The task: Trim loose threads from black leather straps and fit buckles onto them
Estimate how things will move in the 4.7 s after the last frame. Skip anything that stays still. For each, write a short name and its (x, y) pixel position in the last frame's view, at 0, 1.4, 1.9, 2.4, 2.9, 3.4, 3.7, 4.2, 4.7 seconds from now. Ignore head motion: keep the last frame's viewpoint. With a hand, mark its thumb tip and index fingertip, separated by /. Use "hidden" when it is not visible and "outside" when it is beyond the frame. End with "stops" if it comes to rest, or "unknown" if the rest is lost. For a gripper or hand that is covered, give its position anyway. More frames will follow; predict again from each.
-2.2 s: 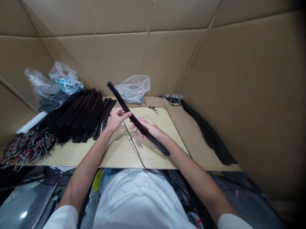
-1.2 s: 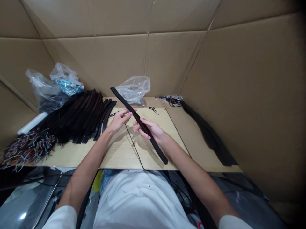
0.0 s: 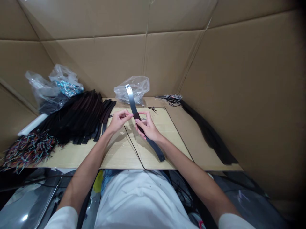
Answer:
left hand: (135, 116)/(131, 118) (134, 114)/(124, 121) (128, 109)/(122, 117) (134, 116)/(125, 113) (136, 115)/(126, 113) (136, 116)/(127, 112) (138, 118)/(133, 112) (139, 120)/(138, 118) (139, 120)/(138, 120)
right hand: (135, 119)/(138, 115) (140, 115)/(142, 119) (138, 120)/(141, 115) (137, 118)/(140, 115) (139, 117)/(140, 116) (139, 116)/(142, 124) stops

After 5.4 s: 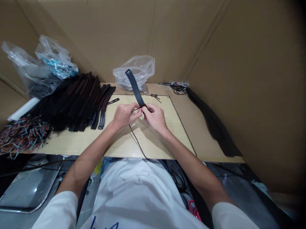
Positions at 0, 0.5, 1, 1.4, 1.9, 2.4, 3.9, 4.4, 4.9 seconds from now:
black leather strap with wrapped middle: (145, 109) (145, 110) (144, 111) (145, 110) (145, 111) (146, 114) (145, 116) (144, 117) (147, 116)

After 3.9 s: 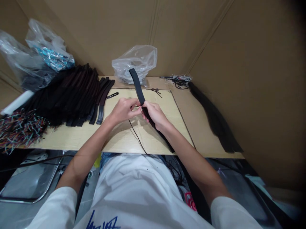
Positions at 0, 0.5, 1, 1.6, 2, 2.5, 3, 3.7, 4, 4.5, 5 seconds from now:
black leather strap with wrapped middle: (145, 111) (145, 112) (148, 111) (147, 113) (148, 113) (147, 113) (148, 111) (143, 105) (144, 106) (148, 103) (146, 104)
left hand: (140, 108)/(137, 109) (140, 108)/(137, 108) (142, 106)/(141, 105) (141, 107)/(140, 106) (143, 107)/(142, 106) (141, 107)/(139, 107) (141, 105)/(139, 105) (142, 95)/(123, 104) (142, 99)/(125, 107) (139, 97)/(123, 105) (140, 97)/(125, 103)
right hand: (142, 104)/(140, 110) (141, 105)/(140, 111) (144, 103)/(143, 107) (143, 104)/(143, 109) (144, 103)/(144, 108) (142, 104)/(141, 109) (143, 103)/(143, 109) (137, 103)/(140, 107) (138, 102)/(141, 108) (144, 98)/(147, 96) (142, 102)/(144, 99)

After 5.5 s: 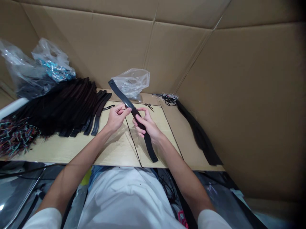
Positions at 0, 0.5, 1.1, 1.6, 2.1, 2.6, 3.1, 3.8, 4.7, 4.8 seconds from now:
black leather strap with wrapped middle: (138, 119) (137, 119) (137, 120) (139, 122) (141, 119) (140, 119) (138, 118) (140, 111) (143, 113) (143, 113)
left hand: (133, 108)/(118, 116) (132, 109)/(122, 116) (135, 112)/(124, 117) (139, 113)/(123, 118) (137, 109)/(128, 118) (138, 112)/(130, 118) (136, 111)/(132, 115) (138, 107)/(139, 105) (139, 109)/(138, 107) (139, 109)/(139, 107)
right hand: (135, 116)/(137, 110) (140, 108)/(134, 109) (137, 110)/(137, 112) (135, 111)/(136, 120) (139, 107)/(136, 117) (140, 108)/(138, 121) (138, 107)/(133, 119) (139, 102)/(136, 111) (139, 105)/(142, 111) (139, 105)/(142, 112)

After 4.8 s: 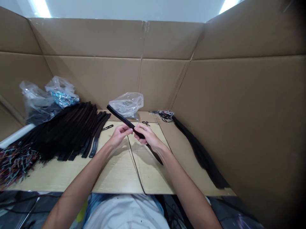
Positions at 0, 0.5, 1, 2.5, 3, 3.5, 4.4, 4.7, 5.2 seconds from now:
black leather strap with wrapped middle: (137, 133) (136, 136) (136, 139) (136, 138) (136, 138) (134, 139) (136, 137) (137, 139) (137, 140)
left hand: (133, 130)/(134, 127) (130, 125)/(127, 129) (130, 126)/(129, 128) (129, 125)/(126, 128) (128, 123)/(125, 128) (128, 124)/(126, 127) (129, 123)/(126, 128) (129, 124)/(130, 127) (130, 125)/(128, 129)
right hand: (133, 126)/(136, 132) (131, 127)/(131, 124) (129, 129)/(128, 134) (131, 128)/(128, 133) (131, 128)/(130, 131) (129, 128)/(125, 134) (131, 127)/(127, 130) (132, 126)/(125, 133) (132, 127)/(126, 135)

